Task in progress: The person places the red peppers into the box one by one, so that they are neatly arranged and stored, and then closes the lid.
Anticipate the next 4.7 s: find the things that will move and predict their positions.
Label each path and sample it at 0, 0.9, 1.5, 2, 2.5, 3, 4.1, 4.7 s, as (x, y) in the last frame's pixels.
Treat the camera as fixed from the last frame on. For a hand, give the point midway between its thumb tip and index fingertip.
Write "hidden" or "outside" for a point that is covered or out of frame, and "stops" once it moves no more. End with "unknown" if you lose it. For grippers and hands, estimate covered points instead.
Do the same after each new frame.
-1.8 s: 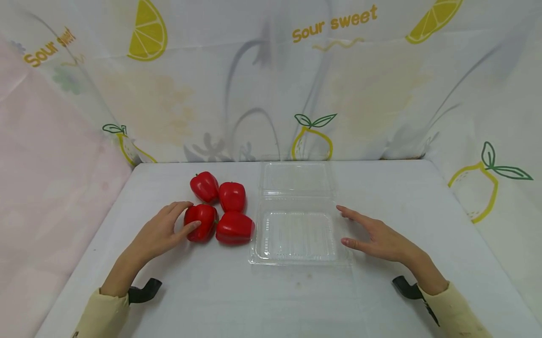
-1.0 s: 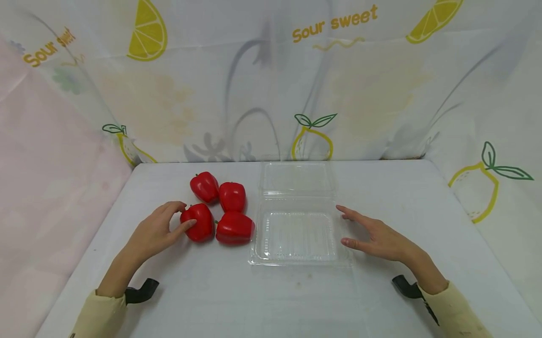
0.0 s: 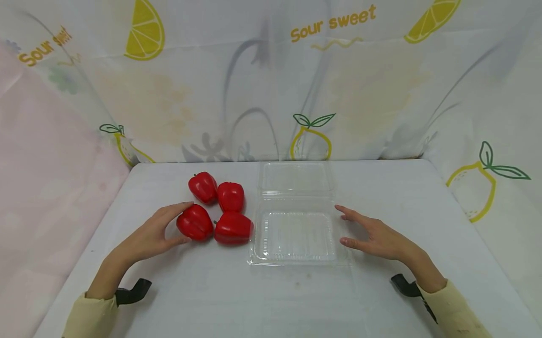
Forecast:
red bell pepper: (195, 223) (196, 221) (190, 221) (199, 220) (211, 221) (229, 223) (262, 226) (280, 230)
left hand: (184, 224) (188, 222) (181, 221) (189, 220) (202, 221) (219, 222) (256, 228) (273, 232)

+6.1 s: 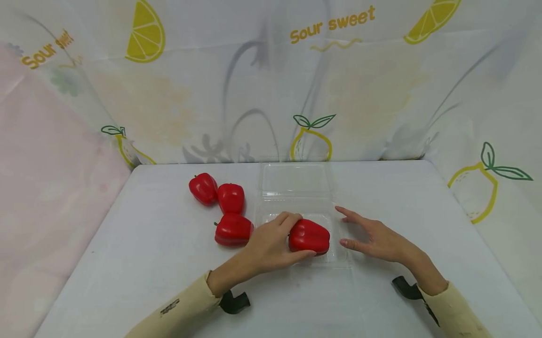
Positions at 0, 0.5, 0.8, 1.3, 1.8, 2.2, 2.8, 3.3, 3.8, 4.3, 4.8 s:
red bell pepper: (309, 238) (314, 241) (317, 243) (319, 244) stops
left hand: (303, 239) (309, 242) (312, 245) (314, 246) (317, 247) (311, 243) (289, 233) (272, 229) (255, 227) (241, 228) (233, 227)

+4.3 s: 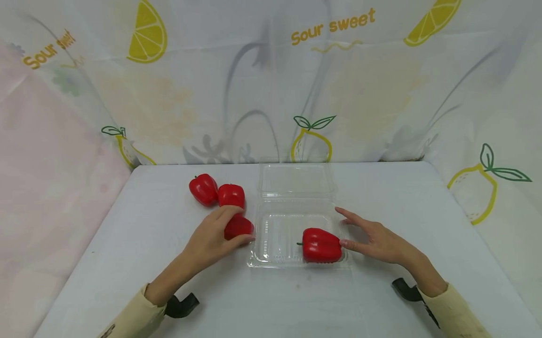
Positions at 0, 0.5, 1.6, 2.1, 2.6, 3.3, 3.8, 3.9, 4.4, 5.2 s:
red bell pepper: (238, 228) (238, 228) (233, 228) (231, 229) (225, 226) (227, 221) (239, 221) (242, 221) (254, 223) (272, 230)
left hand: (241, 228) (234, 228) (230, 230) (227, 230) (223, 226) (222, 221) (234, 221) (237, 222) (250, 225) (269, 231)

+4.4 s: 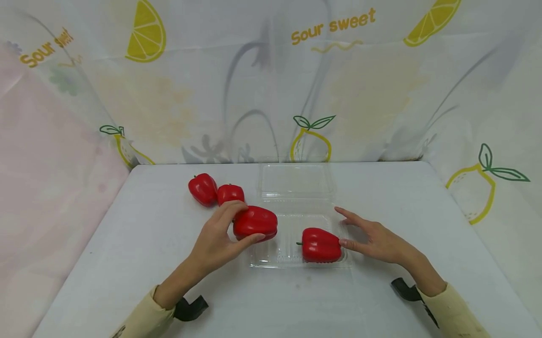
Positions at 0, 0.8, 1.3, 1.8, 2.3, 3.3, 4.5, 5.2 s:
red bell pepper: (255, 223) (273, 230) (276, 235) (278, 238) (278, 240) (279, 244) stops
left hand: (250, 225) (269, 231) (274, 237) (274, 240) (275, 242) (277, 252) (259, 242) (240, 227)

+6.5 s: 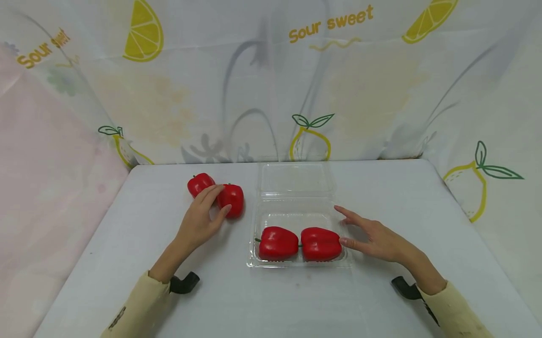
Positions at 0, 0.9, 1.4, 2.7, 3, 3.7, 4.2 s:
left hand: (222, 200) (221, 200) (221, 203) (223, 210) stops

